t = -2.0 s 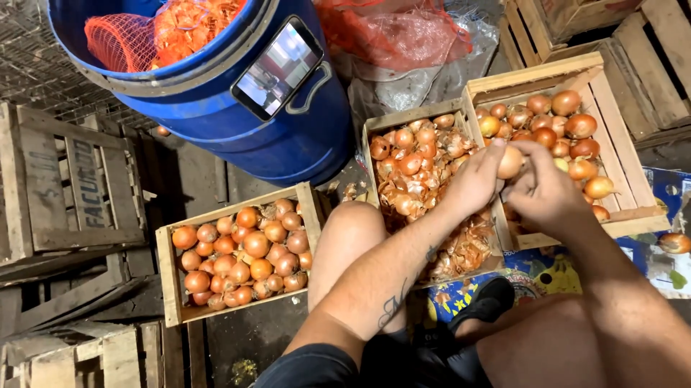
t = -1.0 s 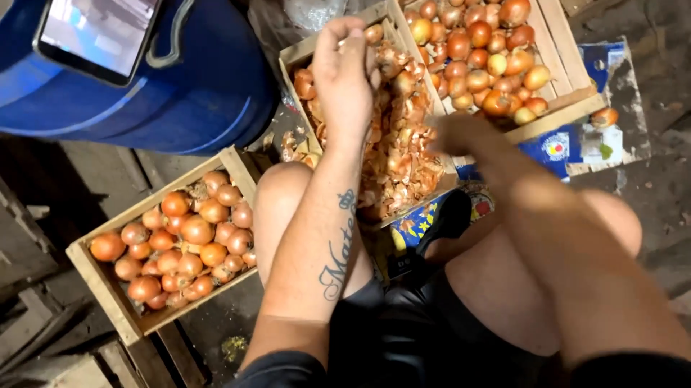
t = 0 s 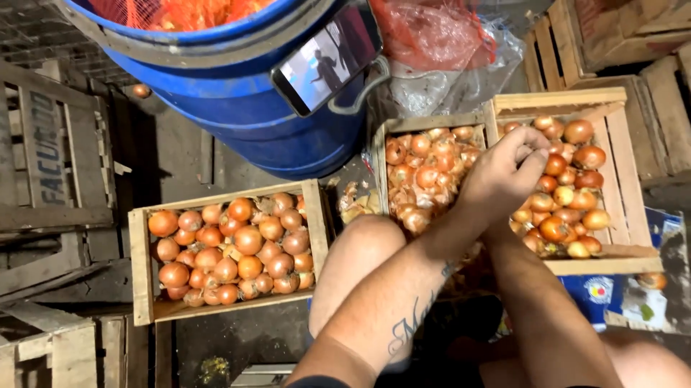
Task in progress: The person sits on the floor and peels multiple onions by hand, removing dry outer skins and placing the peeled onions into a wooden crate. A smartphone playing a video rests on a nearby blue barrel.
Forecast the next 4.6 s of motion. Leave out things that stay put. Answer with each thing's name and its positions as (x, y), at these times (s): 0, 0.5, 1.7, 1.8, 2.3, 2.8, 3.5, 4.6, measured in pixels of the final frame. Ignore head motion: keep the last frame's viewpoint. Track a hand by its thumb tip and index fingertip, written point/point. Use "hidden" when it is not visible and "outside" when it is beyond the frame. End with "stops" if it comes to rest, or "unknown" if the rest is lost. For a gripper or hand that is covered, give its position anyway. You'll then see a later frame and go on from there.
orange oval onion: hidden hidden (503, 213) (515, 212) (507, 212) (499, 225) (521, 213) (555, 210)
left hand: (549, 158)/(552, 150) (507, 221)/(494, 216) (498, 190)/(485, 195) (531, 197)/(504, 202) (528, 189)/(526, 183) (503, 160)/(506, 162) (544, 250)/(556, 198) (550, 191)/(540, 195)
right hand: (429, 197)/(437, 195) (474, 259)/(477, 260) (486, 231)/(496, 194) (487, 221)/(495, 189) (516, 208)/(517, 179) (496, 217)/(485, 202) (519, 185)/(515, 179) (536, 239)/(546, 188)

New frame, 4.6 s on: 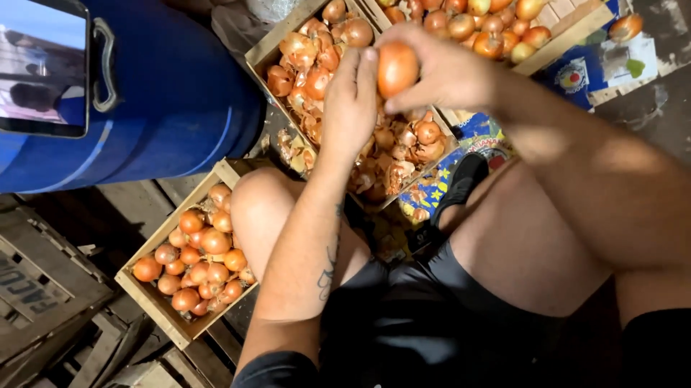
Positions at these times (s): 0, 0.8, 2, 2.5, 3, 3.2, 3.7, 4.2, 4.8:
orange oval onion: (396, 69) (404, 73) hidden (385, 103) (403, 80) (407, 77) (406, 86) (402, 96) (398, 99)
left hand: (369, 56)/(378, 60) (376, 63)/(368, 97) (404, 94)/(388, 98) (356, 118)/(342, 98) (385, 112)/(385, 55) (412, 111)/(382, 49) (416, 107)/(390, 57) (415, 114)/(394, 70) (412, 115)/(385, 78)
right hand: (397, 110)/(379, 50) (410, 100)/(403, 73) (402, 120)/(387, 84) (382, 132)/(369, 85) (398, 47)/(388, 62) (395, 27)/(389, 59) (404, 43)/(395, 71) (399, 73)/(400, 73) (386, 83)/(392, 90)

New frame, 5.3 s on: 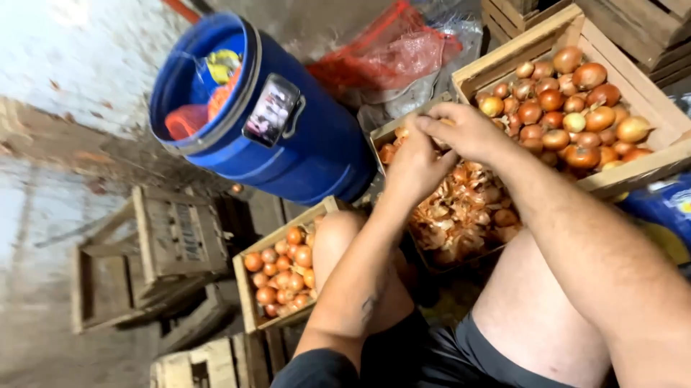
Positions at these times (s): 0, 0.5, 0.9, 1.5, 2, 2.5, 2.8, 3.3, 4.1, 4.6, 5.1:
orange oval onion: (441, 131) (451, 128) (472, 172) (472, 158) (470, 153) (475, 170) (487, 172) (536, 161) hidden hidden hidden
left hand: (459, 151)/(429, 129) (450, 167)/(435, 119) (472, 186)/(462, 161) (463, 173)/(454, 145) (465, 164)/(456, 134) (465, 178)/(467, 161) (450, 159)/(448, 162) (434, 165)/(440, 163) (453, 192)/(454, 189) (458, 192)/(460, 198) (465, 209)/(461, 196)
right hand: (417, 123)/(418, 123) (452, 93)/(432, 102) (471, 189)/(462, 178) (477, 169)/(477, 154) (492, 153)/(486, 140) (482, 173)/(477, 176) (483, 174)/(474, 166) (537, 168)/(549, 169) (496, 218)/(506, 223) (501, 234)/(505, 224) (506, 235)/(504, 225)

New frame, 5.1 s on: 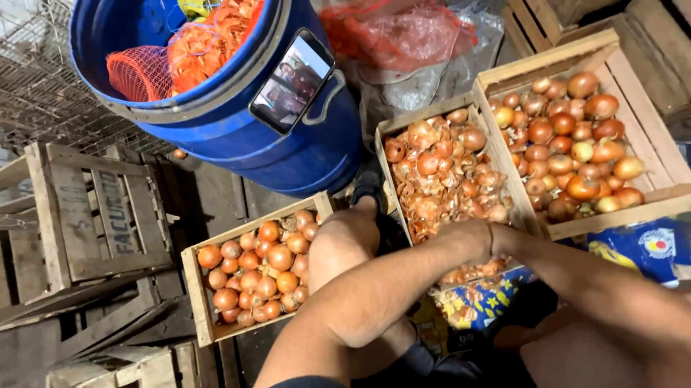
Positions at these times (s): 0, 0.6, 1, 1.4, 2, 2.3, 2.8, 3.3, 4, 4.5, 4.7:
small orange onion: hidden hidden hidden (486, 195) (493, 185) (497, 176) (490, 162) (513, 168) hidden hidden hidden
left hand: (498, 236)/(490, 218) (485, 204)/(484, 187) (496, 224)/(484, 187) (490, 214)/(484, 193) (489, 178)/(486, 189) (524, 185)/(496, 161) (504, 159)/(491, 162) (487, 158)/(489, 159) (461, 125)/(463, 106) (506, 313)/(517, 313) (498, 287)/(488, 287)
right hand: (500, 248)/(496, 236) (508, 259)/(510, 250) (492, 243)/(499, 238) (481, 224)/(492, 222) (472, 200)/(477, 175) (493, 157)/(488, 175) (518, 131)/(507, 162) (498, 183)/(490, 146) (511, 189)/(502, 183) (483, 156)/(463, 126) (478, 154)/(479, 142)

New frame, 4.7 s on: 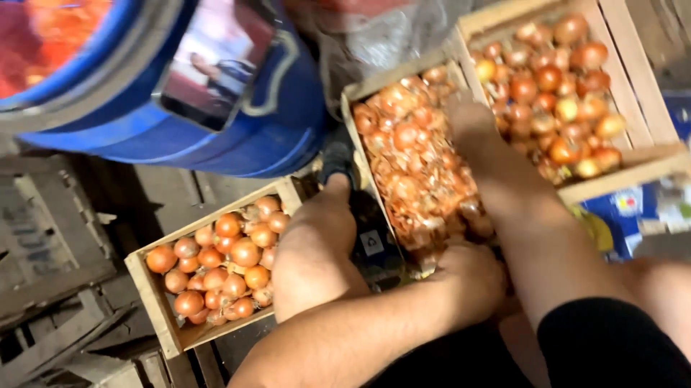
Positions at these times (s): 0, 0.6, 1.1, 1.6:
large brown onion: hidden hidden (474, 178) (512, 201)
left hand: (486, 274)/(474, 272) (541, 236)/(525, 187) (471, 153)/(499, 178) (496, 157)/(511, 181)
right hand: (457, 120)/(458, 106) (520, 149)/(523, 180) (526, 242)/(530, 167) (514, 240)/(532, 170)

